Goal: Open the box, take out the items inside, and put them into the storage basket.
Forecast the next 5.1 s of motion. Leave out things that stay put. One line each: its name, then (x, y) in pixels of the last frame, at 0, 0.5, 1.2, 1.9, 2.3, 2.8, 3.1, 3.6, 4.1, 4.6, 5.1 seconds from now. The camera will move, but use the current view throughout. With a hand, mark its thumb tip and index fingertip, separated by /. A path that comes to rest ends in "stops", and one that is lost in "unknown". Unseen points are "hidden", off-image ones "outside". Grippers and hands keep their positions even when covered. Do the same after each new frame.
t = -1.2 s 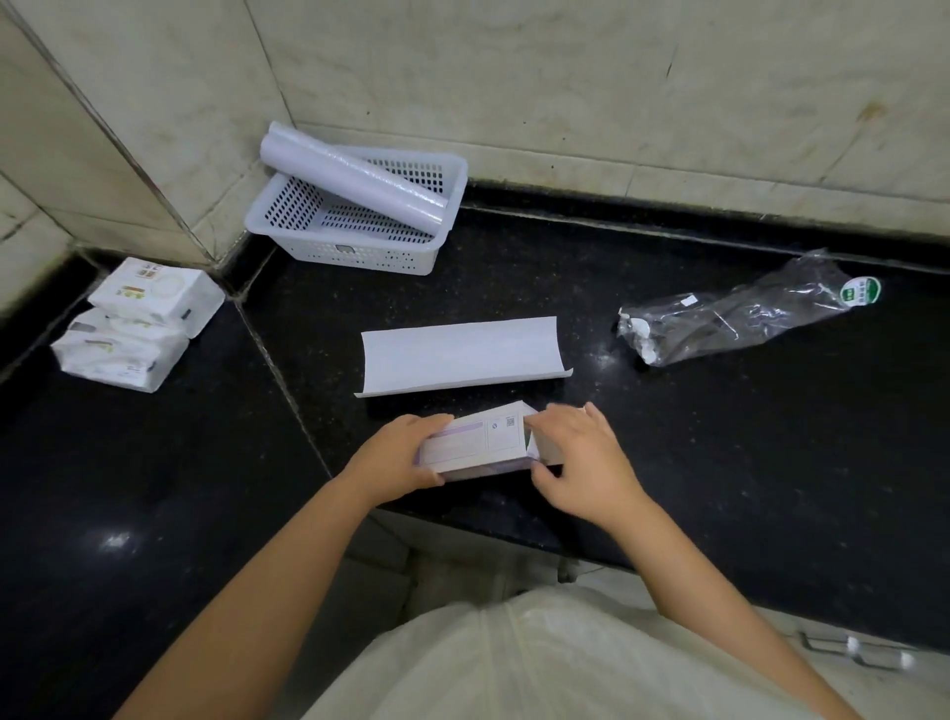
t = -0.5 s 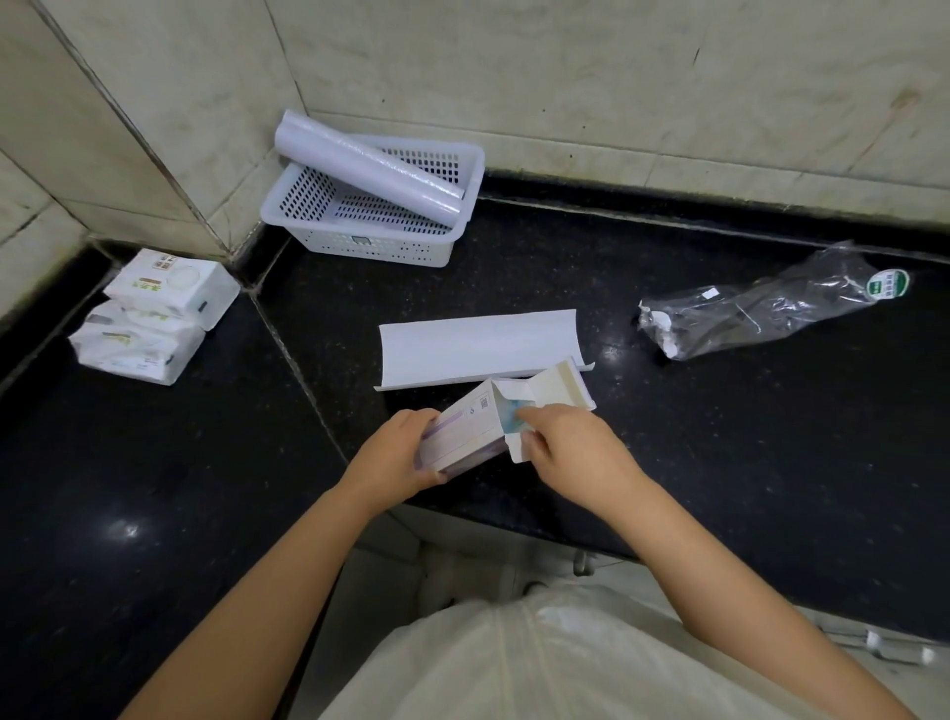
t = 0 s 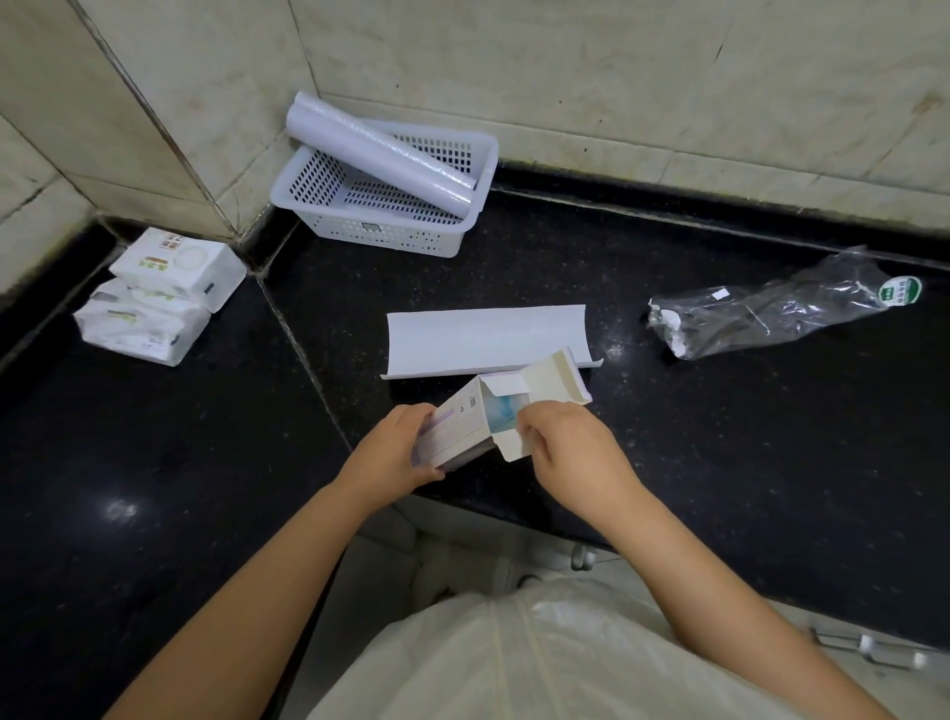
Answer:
white and lilac cardboard box: (466, 423) (471, 428) (471, 431) (505, 407) (538, 416) (521, 414) (521, 414) (521, 414) hidden hidden hidden
bundle of clear zip bags with blue seals: (505, 411) (515, 414) (526, 410) (657, 392) (704, 360) (401, 309) (298, 245) (366, 140) (403, 119) (413, 110) (337, 182)
left hand: (447, 469)/(440, 411) (449, 472)/(445, 411) (449, 472)/(450, 410) (469, 433)/(475, 372) (515, 421)/(518, 356) (407, 387)/(419, 363) (317, 291)/(347, 304) (360, 196)/(357, 174) (373, 147)/(373, 143) (354, 219)/(359, 220) (272, 177)/(286, 178)
right hand: (540, 425)/(527, 437) (543, 425)/(521, 392) (500, 431)/(511, 391) (686, 393)/(677, 384) (733, 365)/(731, 342) (477, 293)/(451, 284) (430, 244)/(388, 220) (433, 206)/(420, 163) (444, 175)/(438, 169) (448, 180)/(446, 171) (363, 233)/(367, 228)

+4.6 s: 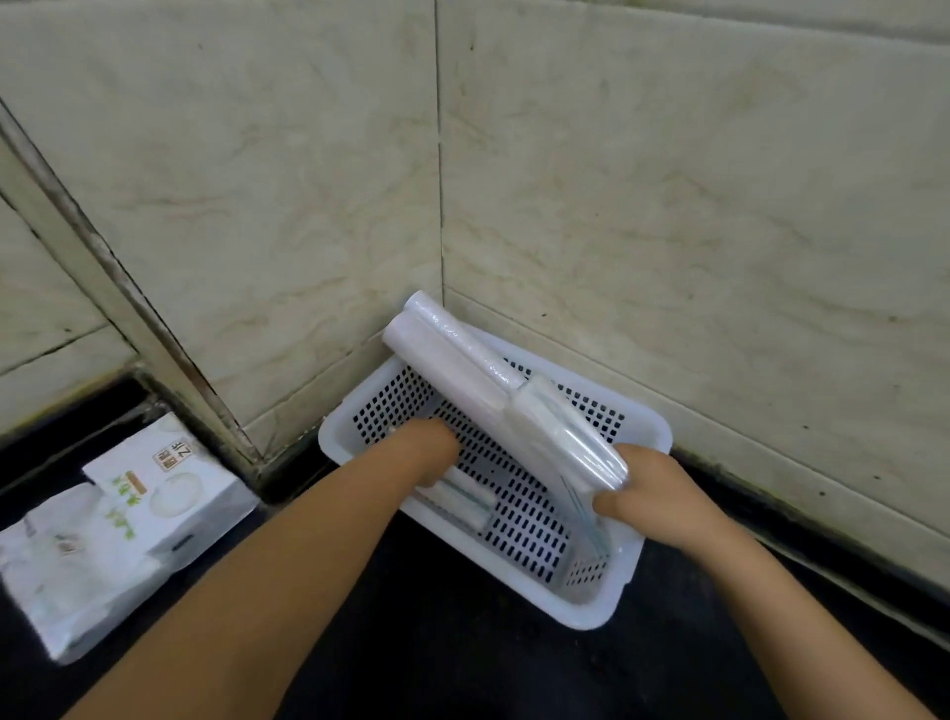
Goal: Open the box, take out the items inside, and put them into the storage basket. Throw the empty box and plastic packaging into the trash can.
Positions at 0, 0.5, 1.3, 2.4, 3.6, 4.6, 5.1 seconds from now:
bundle of clear zip bags with blue seals: (568, 441) (412, 453) (450, 492) (445, 624) hidden hidden hidden
left hand: (428, 467)/(436, 459) (331, 411)/(353, 405) (418, 442)/(436, 437) outside unknown
right hand: (586, 500)/(587, 490) (431, 501)/(440, 487) (476, 521)/(492, 502) outside unknown

